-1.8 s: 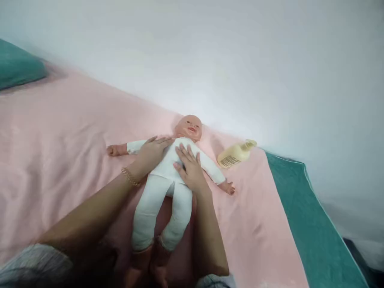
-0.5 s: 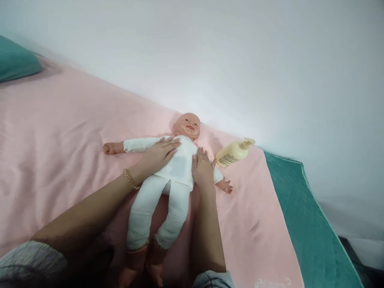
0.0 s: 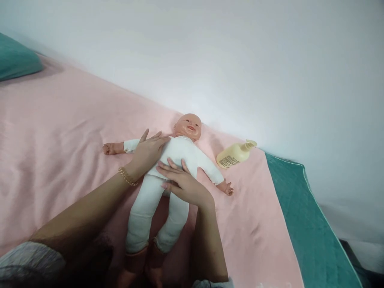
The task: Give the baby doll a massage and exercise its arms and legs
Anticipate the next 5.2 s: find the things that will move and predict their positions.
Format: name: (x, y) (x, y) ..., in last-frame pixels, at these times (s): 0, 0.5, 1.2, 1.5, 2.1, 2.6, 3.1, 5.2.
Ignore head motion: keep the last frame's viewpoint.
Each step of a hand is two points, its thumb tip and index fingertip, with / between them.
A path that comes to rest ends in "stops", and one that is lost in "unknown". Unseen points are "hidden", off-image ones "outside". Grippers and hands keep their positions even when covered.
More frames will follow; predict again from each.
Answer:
left hand: (162, 143)/(171, 141) (165, 143)/(173, 139) (186, 173)/(193, 168) (171, 147)/(176, 138) (160, 144)/(166, 137) stops
right hand: (160, 183)/(153, 167) (182, 159)/(190, 145) (196, 158)/(199, 148) (196, 158)/(198, 149) (157, 184)/(148, 173) (173, 164)/(173, 149) (188, 157)/(196, 147) (236, 175)/(233, 168)

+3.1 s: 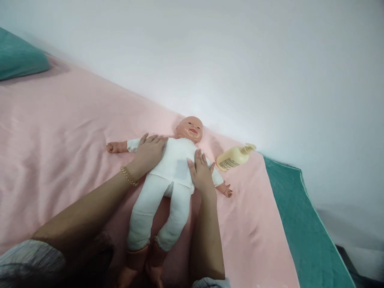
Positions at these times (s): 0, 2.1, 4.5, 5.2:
right hand: (189, 158)/(196, 149) (235, 178)/(233, 170) (232, 177)/(232, 172) (185, 180)/(182, 170)

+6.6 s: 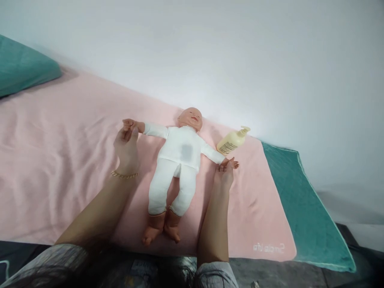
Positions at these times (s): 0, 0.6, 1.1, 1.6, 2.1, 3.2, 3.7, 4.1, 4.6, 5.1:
left hand: (138, 129)/(142, 126) (173, 152)/(183, 149) (176, 152)/(185, 150) (135, 127)/(137, 123) (131, 128)/(134, 127) (175, 152)/(182, 151) (130, 126)/(137, 126) (128, 129)/(134, 130) (169, 144)/(173, 138) (177, 155)/(186, 150)
right hand: (231, 159)/(231, 157) (195, 159)/(197, 150) (191, 159)/(189, 151) (229, 157)/(233, 153) (230, 160)/(232, 157) (190, 159)/(185, 151) (226, 158)/(230, 154) (227, 162)/(229, 157) (215, 156)/(224, 149) (191, 160)/(192, 148)

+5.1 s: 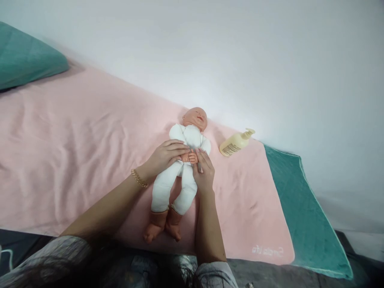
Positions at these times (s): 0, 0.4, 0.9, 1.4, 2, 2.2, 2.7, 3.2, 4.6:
left hand: (182, 154)/(190, 149) (182, 154)/(190, 149) (133, 124)/(141, 125) (138, 128)/(151, 124) (179, 150)/(187, 144) (181, 154)/(189, 148) (172, 141)/(174, 133) (134, 128)/(137, 130) (180, 152)/(190, 146)
right hand: (195, 160)/(197, 148) (197, 160)/(197, 148) (231, 162)/(234, 158) (229, 159)/(237, 154) (197, 159)/(194, 149) (196, 160)/(193, 148) (204, 157)/(209, 148) (230, 160)/(233, 158) (195, 158)/(195, 149)

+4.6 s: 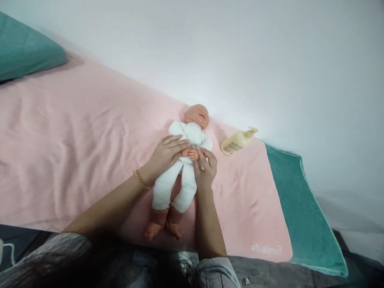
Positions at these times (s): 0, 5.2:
left hand: (182, 150)/(191, 144) (181, 107)/(178, 114)

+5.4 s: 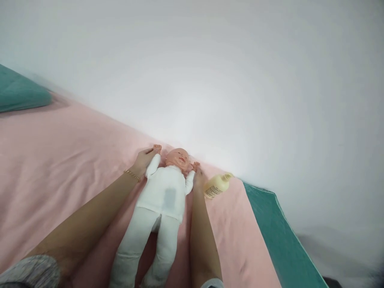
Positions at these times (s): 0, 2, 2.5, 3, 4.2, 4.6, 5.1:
left hand: (162, 148)/(160, 153) (149, 148)/(147, 143) (162, 150)/(159, 157) (163, 150)/(156, 137) (125, 205)/(128, 193) (139, 174)/(138, 159) (157, 149)/(154, 139)
right hand: (185, 165)/(186, 161) (211, 178)/(210, 172) unknown

